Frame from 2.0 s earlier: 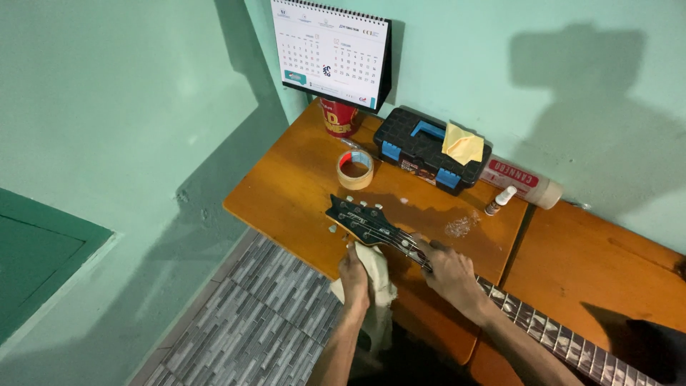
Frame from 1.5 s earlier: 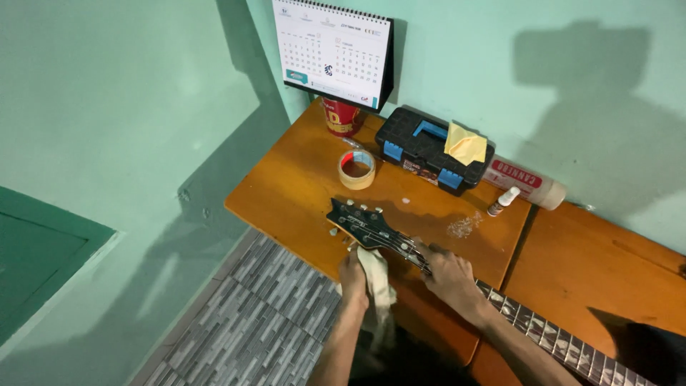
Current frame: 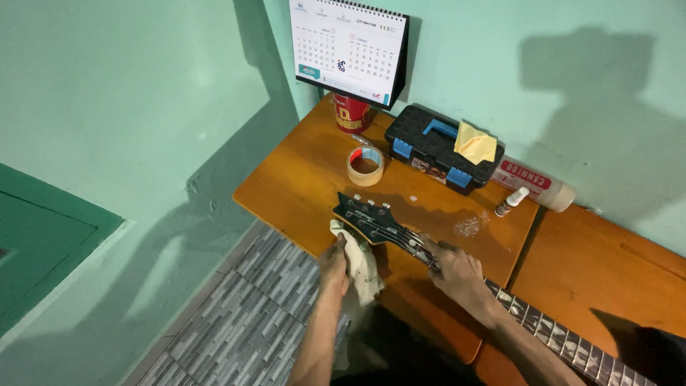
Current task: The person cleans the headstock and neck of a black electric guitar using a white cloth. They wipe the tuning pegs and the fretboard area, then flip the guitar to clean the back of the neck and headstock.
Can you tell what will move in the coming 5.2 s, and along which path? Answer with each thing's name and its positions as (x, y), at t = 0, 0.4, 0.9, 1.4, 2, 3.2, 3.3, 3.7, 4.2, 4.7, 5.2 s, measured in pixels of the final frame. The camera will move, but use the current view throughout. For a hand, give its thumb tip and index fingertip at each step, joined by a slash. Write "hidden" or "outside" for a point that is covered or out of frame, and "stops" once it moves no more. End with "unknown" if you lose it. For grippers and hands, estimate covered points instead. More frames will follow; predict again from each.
white cloth: (362, 268) (360, 269) (363, 270) (363, 270) (377, 272) (378, 280) (380, 282) (348, 267) (348, 269) (352, 264) (353, 260)
left hand: (343, 232)/(346, 239) (351, 233)/(346, 255) (346, 232)/(348, 253) (346, 232)/(354, 255) (364, 243)/(371, 260) (362, 238)/(372, 263) (357, 246)/(367, 267) (319, 237)/(332, 241) (339, 223)/(341, 244) (336, 220)/(345, 236) (345, 217)/(348, 242)

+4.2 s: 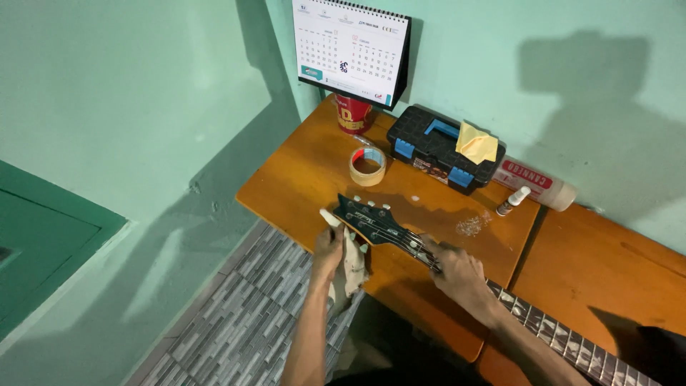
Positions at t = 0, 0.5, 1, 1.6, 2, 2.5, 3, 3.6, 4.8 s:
black electric guitar: (507, 300) (508, 298) (512, 296) (510, 297) (508, 299) (508, 298) (507, 299) (507, 301) (447, 266)
white cloth: (350, 268) (354, 263) (356, 259) (352, 255) (348, 252) (348, 258) (338, 246) (328, 259) (460, 263)
left hand: (342, 222)/(343, 243) (339, 219)/(347, 236) (347, 217)/(350, 242) (345, 219)/(341, 215) (338, 217)/(335, 237) (346, 221)/(349, 223) (323, 214)/(323, 222) (371, 251)/(384, 233) (339, 221)/(341, 194)
right hand: (432, 276)/(424, 250) (434, 274)/(425, 248) (436, 272)/(430, 247) (450, 263)/(430, 231) (446, 265)/(428, 234) (447, 265)/(428, 236) (439, 267)/(428, 235) (438, 268)/(427, 234) (406, 215)/(393, 205)

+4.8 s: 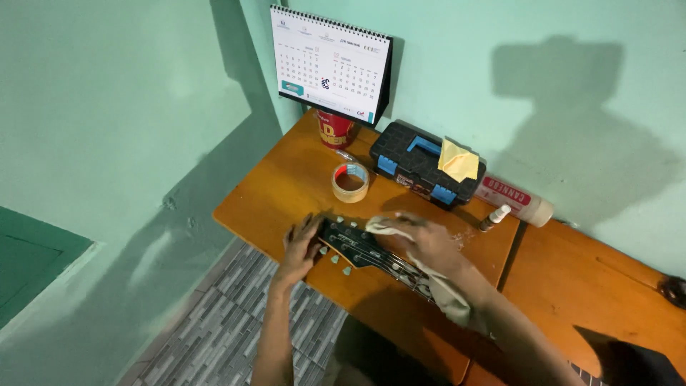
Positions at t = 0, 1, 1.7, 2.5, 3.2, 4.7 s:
black electric guitar: (429, 287) (449, 298) (443, 294) (436, 294) (425, 293) (342, 240)
white cloth: (442, 287) (426, 261) (381, 247) (376, 232) (439, 266) (435, 268)
right hand: (387, 238)/(374, 228) (387, 245)/(370, 242) (373, 254)/(388, 259) (367, 228)/(363, 223) (366, 243)/(359, 234) (361, 251)/(355, 244)

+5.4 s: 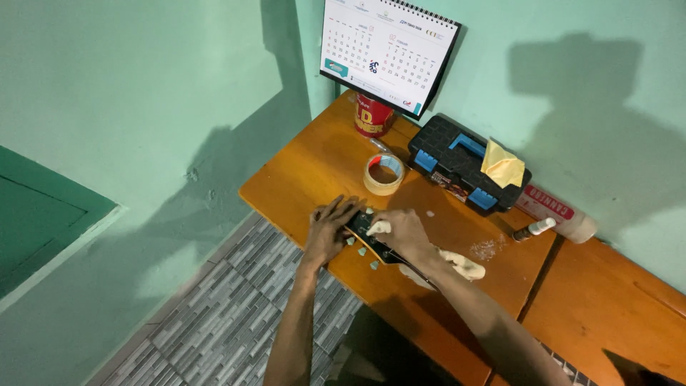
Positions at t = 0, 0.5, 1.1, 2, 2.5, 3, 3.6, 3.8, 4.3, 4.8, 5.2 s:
black electric guitar: (379, 248) (441, 289) (450, 291) (449, 292) (455, 296) (457, 294) (360, 223) (360, 225) (453, 290) (442, 285) (444, 282)
white cloth: (458, 265) (463, 267) (388, 235) (384, 232) (393, 231) (412, 253) (450, 251) (453, 250) (368, 208) (435, 221) (436, 215)
left hand: (351, 234)/(361, 206) (354, 233)/(363, 204) (354, 234)/(362, 204) (353, 232)/(362, 205) (353, 232)/(361, 206) (353, 232)/(362, 205) (355, 235)/(361, 205) (354, 234)/(363, 206) (353, 234)/(336, 187) (351, 239)/(328, 185) (349, 233)/(328, 183)
right hand: (375, 237)/(371, 228) (382, 241)/(375, 226) (386, 246)/(377, 232) (385, 239)/(381, 232) (384, 247)/(390, 239) (399, 252)/(396, 238) (373, 244)/(369, 234) (381, 243)/(375, 237) (370, 215)/(360, 210) (359, 226)/(353, 228) (358, 214)/(352, 214)

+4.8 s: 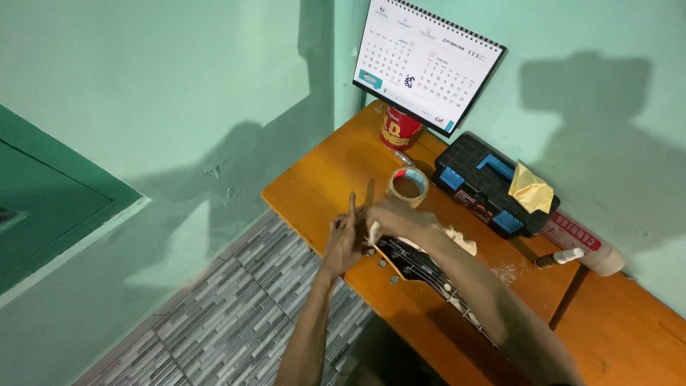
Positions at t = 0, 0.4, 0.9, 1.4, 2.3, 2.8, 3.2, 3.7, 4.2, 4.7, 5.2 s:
black electric guitar: (461, 307) (463, 302) (465, 304) (465, 304) (514, 343) (507, 324) (507, 318) (511, 320) (497, 307) (492, 300) (491, 310)
white cloth: (456, 240) (456, 234) (450, 229) (450, 218) (472, 273) (479, 270) (491, 277) (484, 281) (465, 260) (439, 253) (445, 266)
left hand: (368, 251)/(350, 196) (368, 245)/(352, 194) (367, 246)/(354, 195) (367, 247)/(354, 197) (372, 246)/(371, 204) (367, 244)/(371, 206) (362, 244)/(369, 207) (370, 243)/(373, 205) (371, 242)/(375, 208) (373, 242)/(373, 222) (374, 243)/(373, 225)
right hand: (377, 239)/(371, 240) (376, 226)/(371, 226) (372, 232)/(367, 246) (377, 216)/(373, 229) (435, 251)/(433, 241) (440, 252)/(440, 241) (453, 246)/(450, 242) (465, 277)/(464, 277) (445, 258)/(446, 246) (425, 261)/(427, 249) (430, 280)/(431, 272)

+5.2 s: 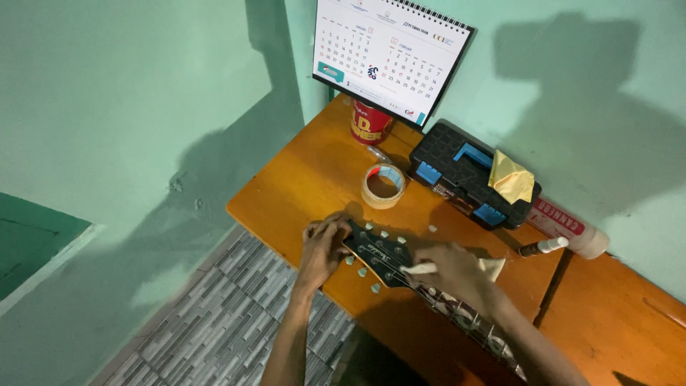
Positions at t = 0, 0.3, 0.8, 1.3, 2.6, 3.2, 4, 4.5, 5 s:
black electric guitar: (475, 325) (530, 383) (530, 383) outside outside outside outside outside outside
white cloth: (427, 269) (461, 300) (377, 346) (346, 297) (357, 253) stops
left hand: (351, 249)/(348, 231) (348, 243)/(343, 210) (320, 307)/(313, 289) (369, 285)/(355, 269) outside/(559, 357) (553, 375)/(549, 363) outside outside outside
right hand: (412, 283)/(414, 273) (457, 290)/(451, 275) (398, 350)/(412, 284) (495, 370)/(513, 332) outside outside outside outside outside

